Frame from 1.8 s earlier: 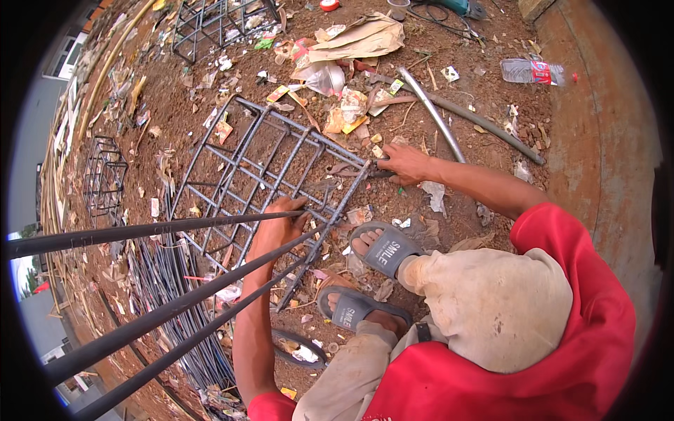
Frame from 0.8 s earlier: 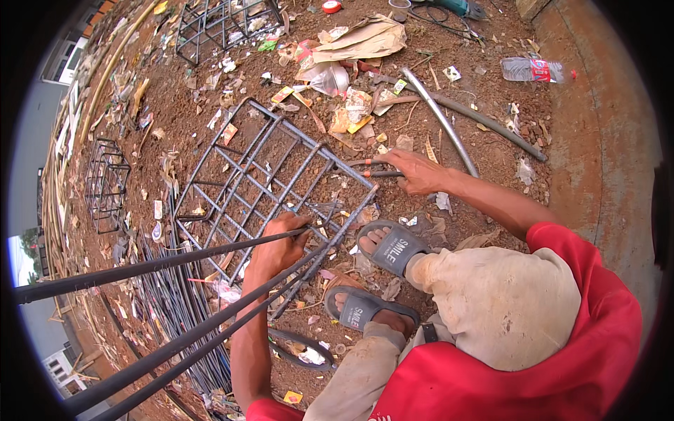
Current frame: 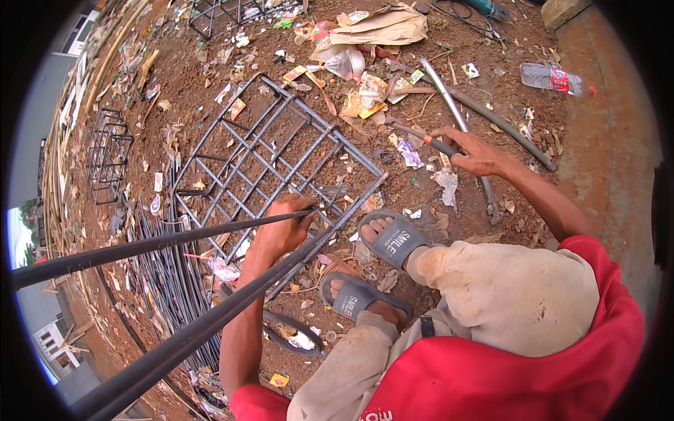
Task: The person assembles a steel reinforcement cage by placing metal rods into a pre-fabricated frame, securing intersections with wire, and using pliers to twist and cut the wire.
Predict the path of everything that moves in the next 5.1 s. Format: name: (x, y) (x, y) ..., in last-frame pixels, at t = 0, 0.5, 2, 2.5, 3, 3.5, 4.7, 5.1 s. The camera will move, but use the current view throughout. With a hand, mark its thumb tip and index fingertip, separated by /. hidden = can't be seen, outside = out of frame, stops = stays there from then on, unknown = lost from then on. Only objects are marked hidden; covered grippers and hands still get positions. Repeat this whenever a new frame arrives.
steel rebar cage with long rods: (279, 177) (280, 171) (280, 168) (285, 172) (319, 185) (343, 165) (235, 335) (181, 332)
pliers with orange and black handles: (427, 138) (357, 163) (366, 171) (379, 184) (377, 183) (373, 179) (370, 167) (385, 174)
left hand: (313, 216)/(315, 204) (319, 211)/(318, 176) (327, 206)/(329, 175) (331, 205)/(335, 181) (72, 264)/(102, 126) unknown
right hand: (456, 164)/(441, 143) (391, 144)/(369, 132) (397, 166)/(395, 151) (410, 196)/(419, 190) (413, 196)/(408, 181) (418, 189)/(402, 172) (407, 145)/(404, 141) (424, 170)/(398, 151)

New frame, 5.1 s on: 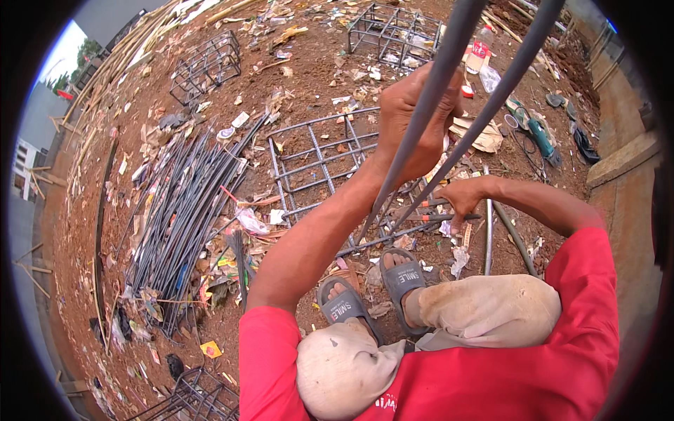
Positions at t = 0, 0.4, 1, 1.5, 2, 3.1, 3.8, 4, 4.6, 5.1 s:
steel rebar cage with long rods: (342, 177) (314, 194) (307, 192) (334, 181) (447, 172) (416, 162) (410, 157) (411, 159) (417, 159) (422, 172)
pliers with orange and black handles: (427, 218) (435, 219) (445, 220) (468, 217) (469, 222) (457, 231) stops
thin piece of tie wire: hidden hidden hidden hidden hidden (409, 155) (425, 158) (440, 150) (441, 122) (424, 138)
left hand: (441, 71)/(451, 109) (475, 70)/(465, 99) (479, 66)/(466, 99) (444, 69)/(456, 101) (447, 151)/(440, 126) (412, 146)/(408, 159) (421, 153)/(421, 159) (421, 151)/(422, 159) (432, 157)/(432, 171) (420, 147)/(416, 168)
right hand: (451, 229)/(439, 210) (444, 183)/(431, 176) (458, 218)/(451, 210) (464, 238)/(456, 241) (470, 247)/(457, 249) (455, 246)/(466, 231) (437, 174)/(435, 162) (458, 157)/(458, 147) (456, 112)/(452, 109) (436, 137)/(412, 135)

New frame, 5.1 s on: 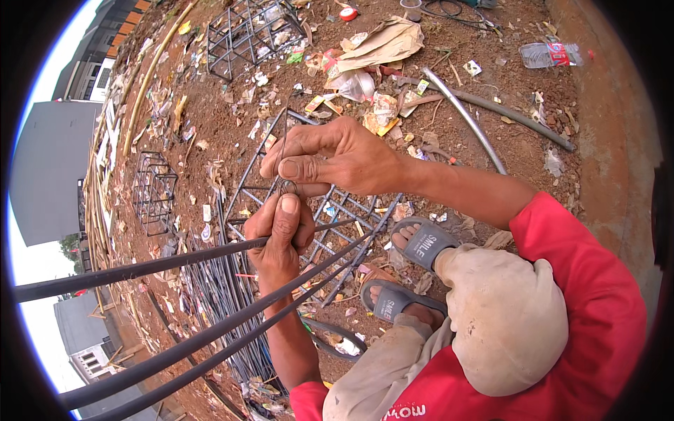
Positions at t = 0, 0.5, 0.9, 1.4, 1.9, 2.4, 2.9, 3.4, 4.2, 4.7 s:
steel rebar cage with long rods: (314, 205) (315, 199) (312, 201) (305, 201) (310, 197) (302, 189) (260, 196) (255, 197) (253, 194) (248, 188)
thin piece of tie wire: (282, 174) (375, 145) (332, 217) hidden hidden hidden hidden hidden hidden hidden
left hand: (282, 194)/(309, 200) (254, 210)/(301, 169) (256, 210)/(290, 164) (387, 291)/(378, 282) (379, 236)/(367, 240) (301, 206)/(293, 216) (231, 167)/(225, 177) (337, 215)/(323, 208) (275, 167)/(287, 163) (276, 170)/(287, 164)
right hand: (284, 171)/(272, 178) (373, 123)/(355, 132) (339, 237)/(331, 224) (340, 234)/(334, 226) (340, 231)/(334, 224) (233, 188)/(231, 180) (190, 155)/(201, 144) (190, 143)/(202, 132) (183, 131)/(191, 125) (176, 140)/(180, 140)

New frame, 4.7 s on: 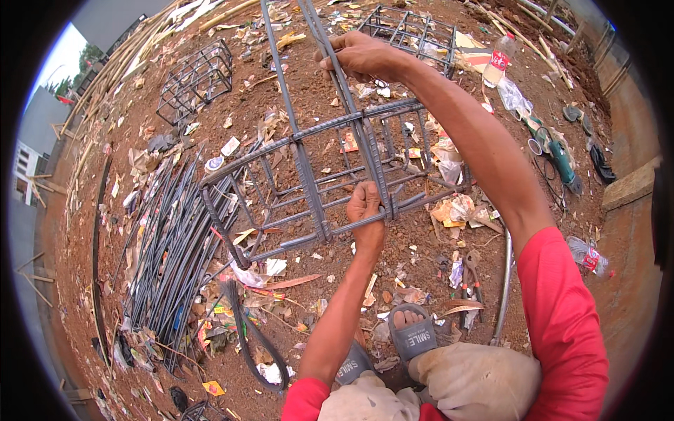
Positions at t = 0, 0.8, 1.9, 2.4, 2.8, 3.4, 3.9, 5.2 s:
steel rebar cage with long rods: (335, 177) (325, 174) (321, 114) (316, 117) (314, 109) (312, 110) (314, 116) (321, 117)
left hand: (371, 186)/(382, 189) (360, 182)/(368, 191) (336, 109)/(346, 106) (341, 95)/(357, 105) (347, 103)/(355, 108) (367, 131)/(367, 130) (369, 130)/(356, 119) (365, 127)/(381, 128)
right hand: (321, 64)/(318, 67) (310, 52)/(319, 70) (405, 151)/(402, 133) (367, 137)/(368, 129) (358, 139)/(361, 134) (363, 141)/(364, 136) (387, 130)/(385, 123) (403, 113)/(408, 103)

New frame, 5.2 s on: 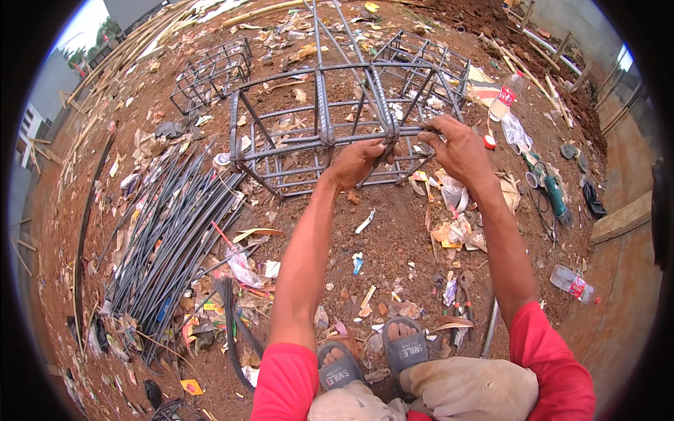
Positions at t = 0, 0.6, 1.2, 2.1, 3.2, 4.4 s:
steel rebar cage with long rods: (345, 128) (344, 134) (347, 143) (346, 134) (344, 136) (350, 142)
left hand: (384, 143)/(397, 147) (394, 134)/(394, 153) (393, 142)/(389, 169) (388, 160)/(385, 158) (389, 183)/(386, 167) (394, 188)/(383, 175)
right hand: (423, 135)/(427, 127) (425, 148)/(429, 140) (427, 171)/(432, 162) (427, 147)/(432, 139) (425, 165)/(430, 154) (397, 36)/(402, 42)

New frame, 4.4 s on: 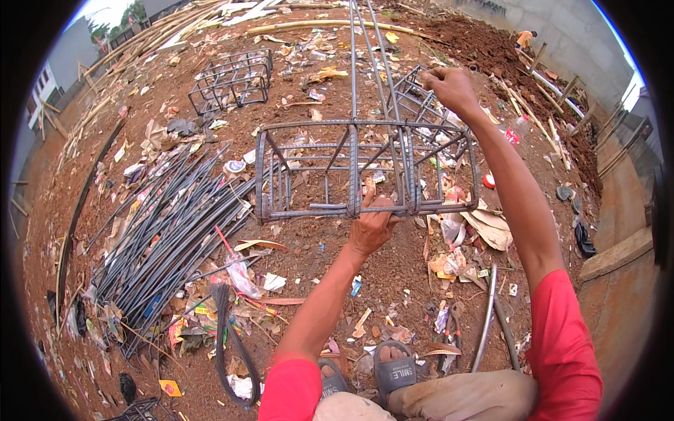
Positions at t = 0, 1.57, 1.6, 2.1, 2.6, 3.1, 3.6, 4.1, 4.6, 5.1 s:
steel rebar cage with long rods: (366, 171) (362, 209) (363, 210) (361, 195) (359, 174) (358, 171) (364, 164) stops
thin piece of tie wire: hidden hidden hidden hidden hidden (473, 234) (406, 194) (400, 194) (401, 201) (398, 190)
left hand: (403, 218)/(394, 205) (396, 236)/(396, 225) (395, 237)/(397, 225) (394, 235)/(400, 219) (388, 220)/(392, 202) (384, 218)/(388, 203) (392, 197)/(391, 185) (392, 198)/(392, 187) (395, 201)/(392, 191) (391, 194)/(392, 183)
right hand: (423, 76)/(426, 82) (384, 82)/(386, 94) (384, 82)/(385, 94) (383, 78)/(382, 85) (388, 97)/(387, 101) (479, 231)/(467, 227) (414, 207)/(409, 197) (401, 193)/(395, 189) (406, 206)/(399, 201) (390, 195)/(401, 190)

